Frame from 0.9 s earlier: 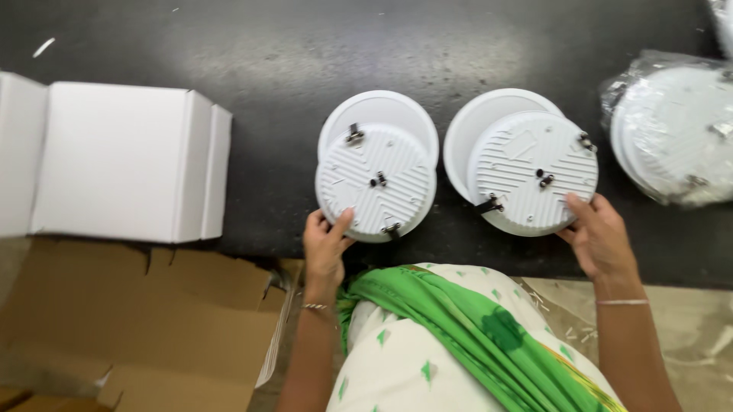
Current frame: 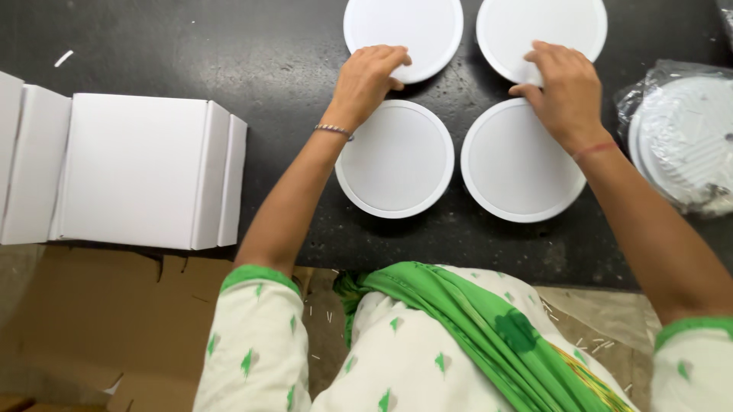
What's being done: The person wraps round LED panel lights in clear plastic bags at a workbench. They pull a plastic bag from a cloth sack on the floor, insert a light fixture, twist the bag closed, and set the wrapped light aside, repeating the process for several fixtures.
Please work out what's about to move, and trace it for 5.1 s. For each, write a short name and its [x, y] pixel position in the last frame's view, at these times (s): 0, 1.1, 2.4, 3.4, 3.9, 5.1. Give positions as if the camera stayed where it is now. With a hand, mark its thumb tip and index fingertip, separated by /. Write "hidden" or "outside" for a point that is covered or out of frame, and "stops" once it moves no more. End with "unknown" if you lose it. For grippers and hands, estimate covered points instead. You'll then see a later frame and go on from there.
left hand: [397, 75]/[400, 59] [312, 159]/[317, 154] [360, 53]/[346, 29] [258, 54]/[268, 58] [442, 75]/[441, 56] [475, 71]/[471, 73]
right hand: [522, 81]/[532, 57] [364, 234]/[358, 226] [408, 72]/[446, 25] [322, 68]/[301, 59] [474, 61]/[472, 27] [541, 44]/[587, 33]

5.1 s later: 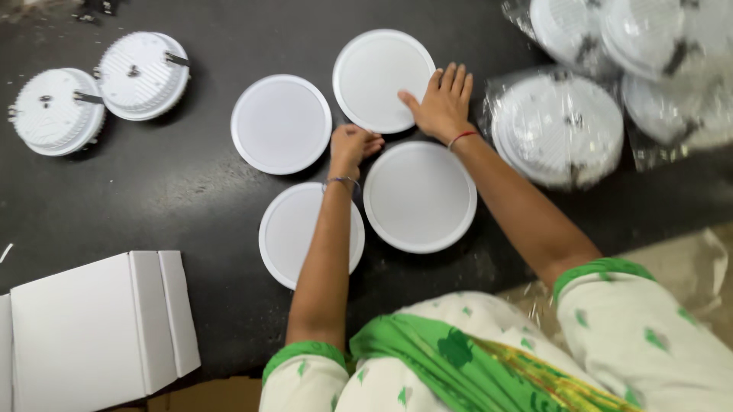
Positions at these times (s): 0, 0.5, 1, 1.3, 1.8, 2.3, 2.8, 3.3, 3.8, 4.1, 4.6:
white cloth sack: [676, 265] [676, 265] [676, 265] [676, 265] [676, 265] [676, 265] [676, 265] [676, 265] outside outside outside
left hand: [369, 129]/[368, 131] [343, 145]/[356, 148] [352, 147]/[369, 154] [371, 174]/[372, 169] [425, 183]/[413, 156] [707, 287]/[701, 297] outside [594, 287]/[578, 257] [583, 272]/[555, 260] [614, 296]/[612, 287] [701, 352]/[697, 344]
right hand: [407, 93]/[442, 71] [454, 235]/[454, 205] [366, 221]/[370, 175] [386, 195]/[412, 150] [534, 249]/[581, 219] outside outside [615, 283]/[629, 266] [591, 343]/[583, 332] [634, 334]/[627, 330] [613, 305]/[611, 313]

